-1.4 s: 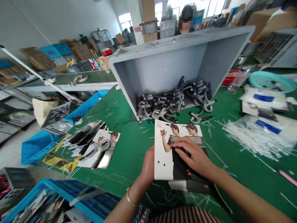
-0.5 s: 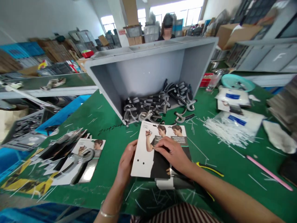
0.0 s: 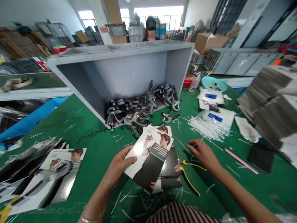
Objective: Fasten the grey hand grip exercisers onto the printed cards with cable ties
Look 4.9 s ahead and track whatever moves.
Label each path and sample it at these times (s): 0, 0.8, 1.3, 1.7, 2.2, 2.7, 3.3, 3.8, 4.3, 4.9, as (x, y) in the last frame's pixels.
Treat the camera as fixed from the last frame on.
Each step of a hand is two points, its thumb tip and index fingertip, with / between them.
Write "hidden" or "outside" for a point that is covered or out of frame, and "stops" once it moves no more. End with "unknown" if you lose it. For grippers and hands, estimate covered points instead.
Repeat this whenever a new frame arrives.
printed card: (149, 157) (156, 151) (148, 154) (149, 154) (146, 159) (146, 158) (146, 159) stops
white cable tie: (185, 146) (174, 152) (153, 152) (160, 150) (139, 134) (135, 142) (129, 145) (129, 148) (129, 151) (131, 144)
left hand: (138, 155)/(139, 145) (167, 153)/(171, 155) (140, 154)/(135, 147) (132, 149)/(135, 149) (130, 148)/(133, 149) (131, 152)/(132, 148) (130, 164)/(134, 162) (135, 158)/(136, 152) (133, 155)/(133, 150) (131, 145)/(133, 144)
right hand: (187, 145)/(187, 145) (177, 152)/(176, 151) (158, 146)/(159, 152) (163, 142)/(163, 146) (140, 136)/(140, 138) (136, 146)/(136, 147) (136, 143)/(134, 145) (136, 147)/(133, 149) (136, 150)/(133, 151) (150, 136)/(147, 136)

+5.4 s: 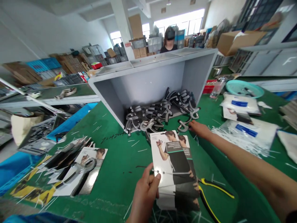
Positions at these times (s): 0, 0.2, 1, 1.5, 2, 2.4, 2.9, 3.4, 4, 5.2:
printed card: (169, 158) (168, 158) (170, 168) (171, 168) (170, 170) (170, 169) (170, 170) (170, 171) (170, 169) (169, 165)
grey hand grip exerciser: (185, 126) (196, 117) (167, 158) stops
left hand: (159, 175)/(155, 165) (146, 164)/(144, 155) (158, 151)/(161, 147) (170, 153)/(171, 154) (170, 154)/(172, 154) (170, 155)/(172, 155) (169, 155)/(172, 155) (170, 156)/(171, 158) (174, 186)/(164, 167) (162, 175)/(162, 171)
right hand: (191, 129)/(189, 127) (201, 126)/(199, 126) (180, 164)/(177, 162) (172, 155)/(172, 157) (171, 161)/(172, 165) (171, 161)/(171, 164) (171, 161)/(172, 165) (172, 156)/(169, 153) (179, 167)/(175, 166) (172, 176)/(174, 179)

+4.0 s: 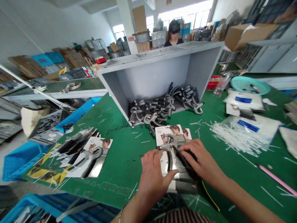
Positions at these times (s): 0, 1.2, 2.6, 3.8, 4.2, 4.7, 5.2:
printed card: (173, 155) (171, 152) (171, 151) (173, 148) (180, 151) (184, 149) (170, 138)
grey hand grip exerciser: (172, 149) (171, 147) (171, 146) (173, 149) (180, 154) (183, 152) (167, 134)
yellow-handled cutting pliers: (207, 192) (207, 192) (207, 192) (220, 189) (202, 181) (206, 173) (185, 180)
white cable tie: hidden (164, 159) (165, 161) (168, 175) (170, 179) (173, 178) (163, 162)
left hand: (176, 169)/(167, 153) (165, 160)/(165, 156) (166, 167)/(163, 153) (167, 156)/(162, 141) (174, 161)/(171, 141) (177, 160)/(175, 141) (162, 141)/(160, 136)
right hand: (181, 153)/(178, 152) (174, 160)/(176, 163) (169, 161)/(170, 162) (224, 212)/(205, 203) (215, 196)/(195, 185) (204, 178)/(200, 188) (190, 194)/(177, 193)

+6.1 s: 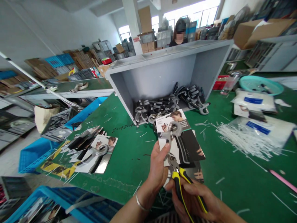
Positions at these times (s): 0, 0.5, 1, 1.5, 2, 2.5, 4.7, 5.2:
printed card: (180, 138) (177, 140) (101, 156) (103, 155) stops
printed card: (190, 168) (190, 168) (190, 168) (190, 168) (192, 149) (181, 149) (151, 156) (148, 158)
grey hand grip exerciser: (173, 134) (174, 137) (96, 155) (99, 155) stops
yellow-handled cutting pliers: (180, 177) (177, 177) (222, 170) (209, 171) stops
white cable tie: hidden hidden hidden hidden (236, 139) (216, 130) (157, 149) (156, 149)
left hand: (169, 144)/(168, 137) (169, 143)/(166, 138) (89, 150)/(88, 145) (167, 137)/(166, 138) (172, 151)/(169, 143) (167, 152)/(164, 144) (151, 173)/(153, 171) unknown
right hand: (184, 184)/(169, 185) (177, 187)/(171, 187) (217, 177)/(221, 170) (239, 154)/(234, 152) (235, 139)/(234, 142) (222, 137)/(220, 141) (159, 150)/(159, 151) (159, 151)/(158, 152)

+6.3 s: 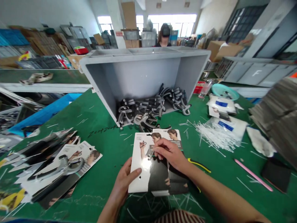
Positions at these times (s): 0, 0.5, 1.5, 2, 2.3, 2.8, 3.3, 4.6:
printed card: (148, 162) (161, 156) (159, 159) (160, 162) (153, 164) stops
white cable tie: (153, 151) (160, 151) hidden hidden hidden hidden hidden hidden
white cable tie: hidden (215, 147) (191, 142) (184, 136) (154, 134) (147, 143) (142, 143) (136, 149)
left hand: (140, 166)/(138, 155) (151, 155)/(149, 149) (143, 156)/(145, 151) (141, 155)/(142, 151) (139, 153)/(141, 150) (137, 154)/(139, 150) (139, 155)/(140, 154) (137, 179)/(142, 179)
right hand: (157, 148)/(156, 150) (216, 149)/(217, 149) (192, 145)/(195, 149) (183, 140)/(183, 143) (152, 138)/(153, 140) (145, 145)/(143, 147) (143, 147)/(143, 148) (142, 147)/(143, 150)

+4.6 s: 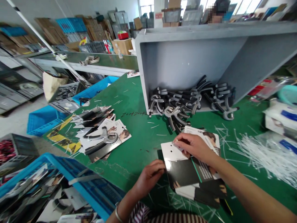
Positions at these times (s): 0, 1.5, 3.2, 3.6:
printed card: (188, 164) (189, 166) (208, 154) (208, 156)
grey hand grip exerciser: (228, 112) (228, 112) hidden (237, 128)
white cable tie: (174, 143) (173, 148) (187, 157) (187, 158)
left hand: (164, 171)/(169, 172) (172, 155)/(172, 149) (183, 160)/(176, 146) (178, 140)/(176, 129)

